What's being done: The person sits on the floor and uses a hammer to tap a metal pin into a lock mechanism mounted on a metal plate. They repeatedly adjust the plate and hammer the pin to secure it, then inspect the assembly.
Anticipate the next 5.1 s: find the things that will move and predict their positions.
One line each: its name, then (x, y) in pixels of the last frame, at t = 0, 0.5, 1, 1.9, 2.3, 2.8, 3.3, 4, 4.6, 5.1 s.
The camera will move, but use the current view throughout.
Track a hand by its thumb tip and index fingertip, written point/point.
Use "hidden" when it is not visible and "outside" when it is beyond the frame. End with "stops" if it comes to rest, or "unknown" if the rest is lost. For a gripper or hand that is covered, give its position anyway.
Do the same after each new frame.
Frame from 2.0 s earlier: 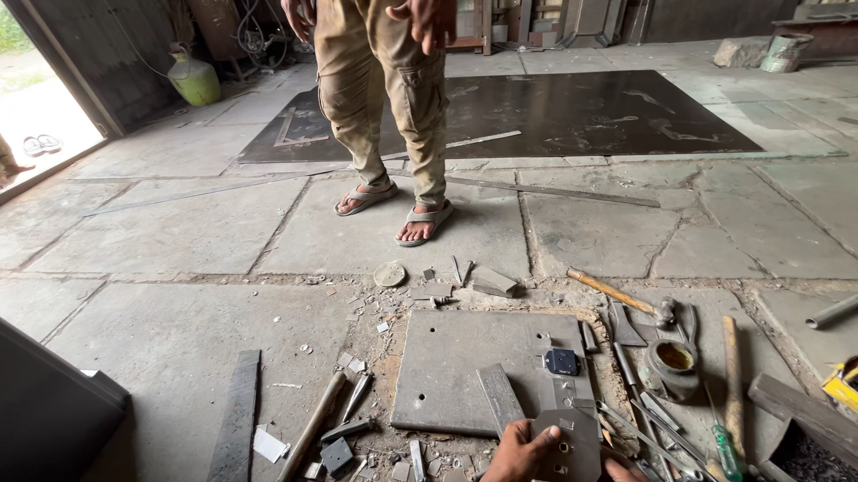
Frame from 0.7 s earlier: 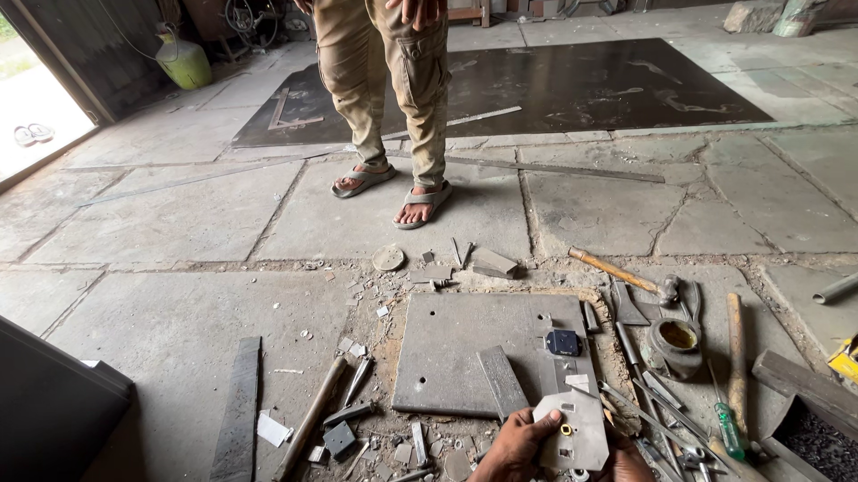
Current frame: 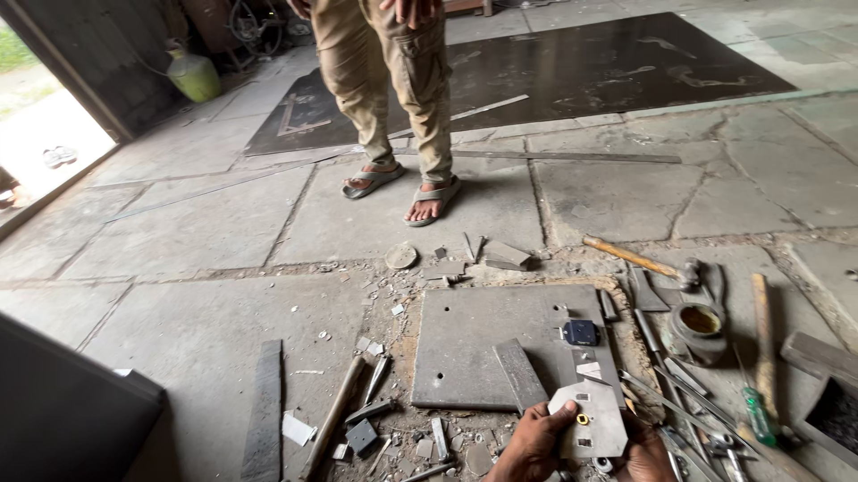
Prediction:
grey metal lock plate with brass bushing: (587, 419) (586, 407) (590, 416) (581, 413) (588, 414) (591, 413) (625, 428) (601, 417) (607, 405) (607, 438)
left hand: (572, 402)/(577, 409) (574, 393)/(579, 398) (590, 431)/(580, 435) (571, 399)/(572, 409) (577, 398)/(580, 409) (581, 402)/(583, 412) (605, 417)/(612, 418) (587, 401)/(591, 408) (599, 405)/(599, 411) (609, 454)/(601, 445)
right hand: (610, 430)/(610, 401) (635, 411)/(608, 408) (606, 429)/(594, 417) (625, 424)/(616, 414) (603, 443)/(590, 419) (621, 447)/(606, 428) (639, 443)/(630, 421) (631, 418)/(609, 412) (626, 419)/(618, 411) (634, 452)/(627, 440)

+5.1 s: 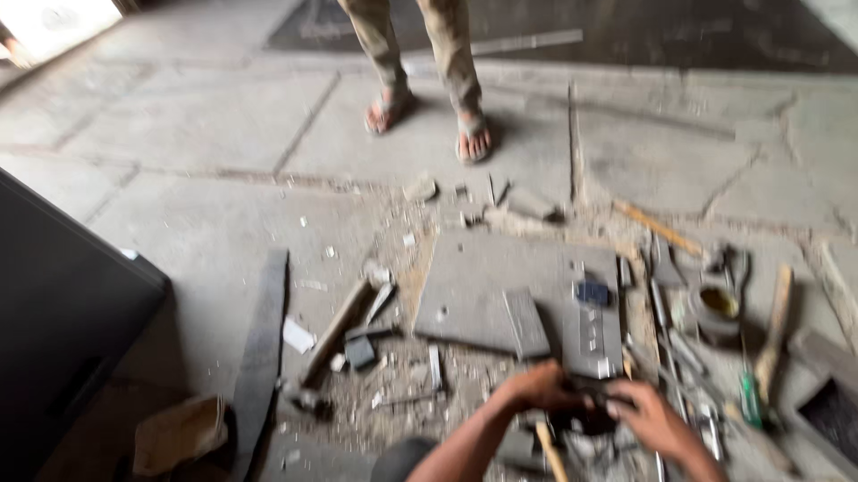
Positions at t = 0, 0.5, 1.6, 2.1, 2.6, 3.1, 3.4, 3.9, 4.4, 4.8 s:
grey metal lock plate with brass bushing: (587, 388) (585, 366) (445, 291) (449, 293) (495, 304) (524, 312) (525, 324) (529, 333) stops
ball-peen hammer with light wooden handle: (551, 453) (551, 453) (551, 453) (551, 453) (551, 453) (551, 453) (551, 453) outside outside (616, 373)
grey steel block: (526, 323) (526, 323) (497, 324) (509, 317) (521, 332) (525, 348) stops
left hand: (587, 402)/(580, 394) (573, 362)/(574, 364) (433, 293)/(439, 292) (440, 291)/(446, 291) (480, 298)/(490, 300) (511, 302)/(514, 322) (512, 313)/(518, 323) (520, 320)/(523, 329) (528, 316)/(520, 318) (528, 311)/(512, 319)
right hand: (610, 405)/(606, 393) (610, 359)/(602, 346) (493, 330)/(528, 299) (504, 325)/(534, 285) (534, 346)/(526, 299) (564, 369)/(568, 319) outside/(598, 453) outside outside/(650, 470) (619, 399)/(617, 360)

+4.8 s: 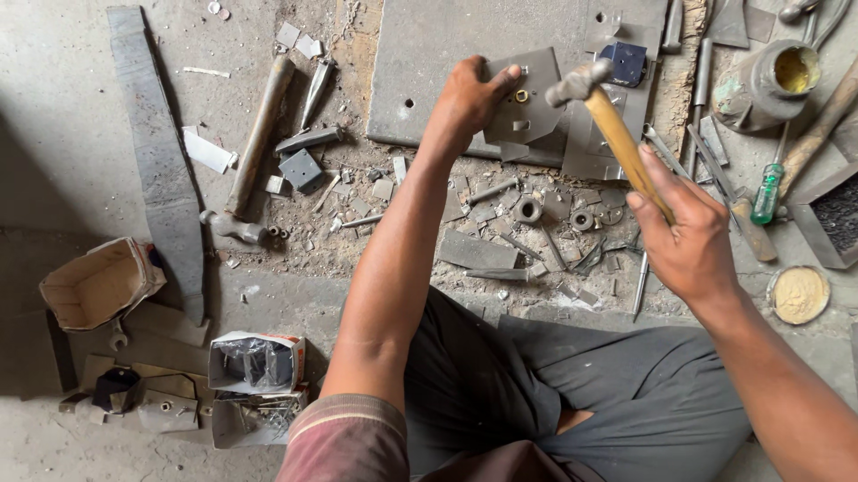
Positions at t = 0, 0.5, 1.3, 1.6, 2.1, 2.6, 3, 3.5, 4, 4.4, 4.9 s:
ball-peen hammer with light wooden handle: (630, 158) (629, 95) (675, 75) (648, 89) (693, 52) (669, 95) (665, 88) (724, 33) (660, 92) (691, 79) (788, 23)
right hand: (632, 197)/(645, 146) (626, 177)/(629, 126) (650, 160)/(648, 107) (639, 158)/(632, 107) (671, 149)/(672, 97) (660, 153)/(644, 104) (648, 147)/(640, 94) (673, 148)/(677, 91) (650, 153)/(645, 102) (668, 142)/(662, 89) (684, 152)/(696, 97)

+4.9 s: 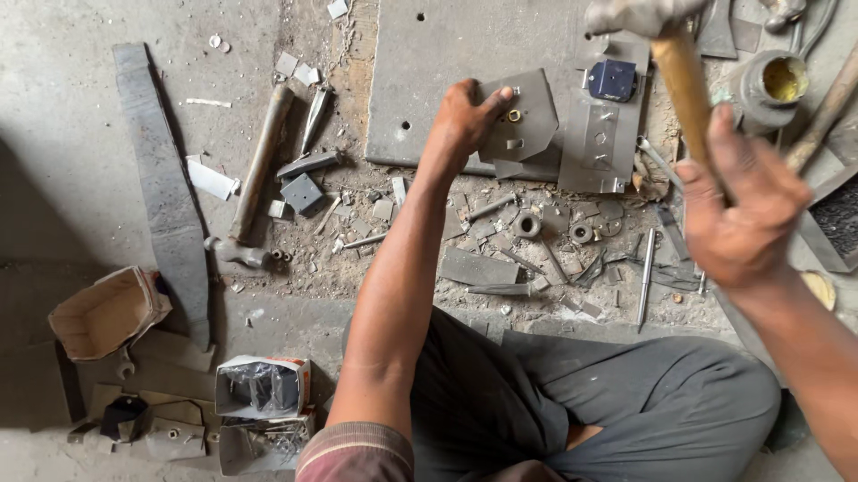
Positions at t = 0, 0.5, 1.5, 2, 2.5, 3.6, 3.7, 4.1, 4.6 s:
ball-peen hammer with light wooden handle: (694, 118) (625, 147) (629, 140) (689, 129) (624, 147) (641, 134) (678, 120) (630, 137) (642, 126)
right hand: (666, 170)/(672, 121) (644, 172)/(634, 128) (646, 166)/(637, 121) (662, 173)/(670, 131) (643, 167)/(632, 121) (647, 172)/(645, 120) (657, 167)/(661, 120) (650, 164)/(630, 118) (648, 170)/(640, 118)

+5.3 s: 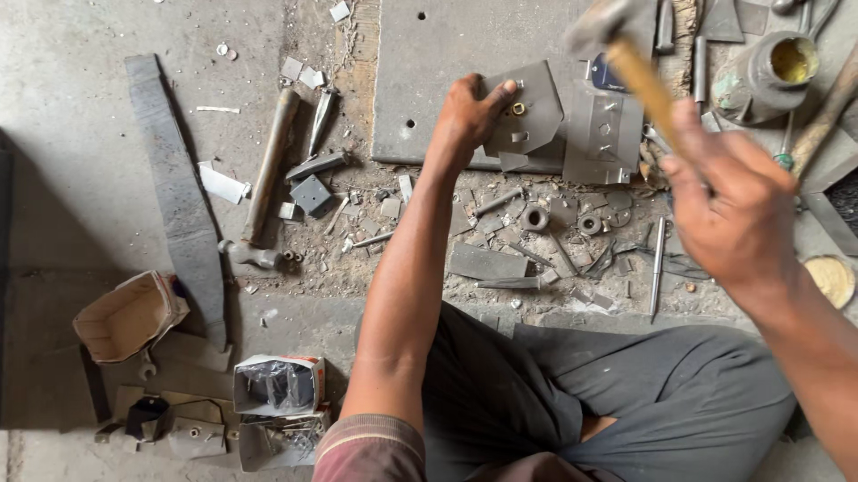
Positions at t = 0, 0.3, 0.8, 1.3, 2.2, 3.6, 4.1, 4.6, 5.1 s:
grey metal lock plate with brass bushing: (519, 108) (521, 108) (522, 109) (522, 107) (519, 106) (520, 106) (516, 109) (525, 58) (538, 36)
ball-peen hammer with light wooden handle: (664, 111) (643, 116) (624, 152) (645, 114) (628, 147) (647, 109) (623, 140) (577, 303) (578, 294)
left hand: (515, 84)/(494, 99) (512, 84)/(496, 101) (517, 84)/(498, 98) (515, 83)/(496, 97) (515, 81)/(497, 98) (513, 83)/(492, 99) (515, 82)/(497, 95) (497, 55)/(503, 57) (537, 85)/(527, 56)
right hand: (660, 166)/(654, 117) (649, 163)/(645, 116) (639, 160)/(612, 114) (645, 159)/(641, 102) (644, 158)/(616, 113) (644, 159)/(629, 107) (633, 173)/(624, 122) (560, 291)/(560, 262) (555, 75)/(643, 26)

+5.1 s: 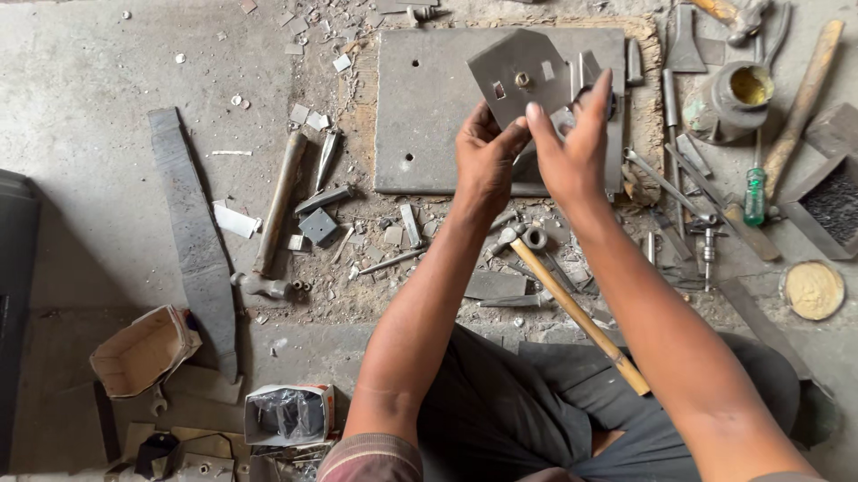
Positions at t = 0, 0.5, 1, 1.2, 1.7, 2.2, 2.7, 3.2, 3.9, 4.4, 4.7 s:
grey metal lock plate with brass bushing: (521, 79) (520, 91) (509, 138) stops
ball-peen hammer with light wooden handle: (574, 308) (574, 308) (574, 308) (574, 308) (574, 308) (638, 257) (603, 152) (598, 145) (600, 136) (637, 115) (620, 119)
grey steel block: (528, 158) (528, 158) (509, 85) stops
left hand: (523, 120)/(513, 96) (510, 118)/(501, 94) (502, 129)/(483, 119) (521, 160)/(475, 97) (523, 172)/(484, 102) stops
right hand: (538, 111)/(611, 69) (530, 92)/(546, 30) (521, 131)/(516, 55) (522, 129)/(517, 58) (557, 218)/(568, 199) (636, 283)/(633, 242) (612, 184)/(601, 145) (609, 180)/(598, 134) (615, 168)/(601, 125) (638, 149)/(626, 110) (642, 152)/(624, 110)

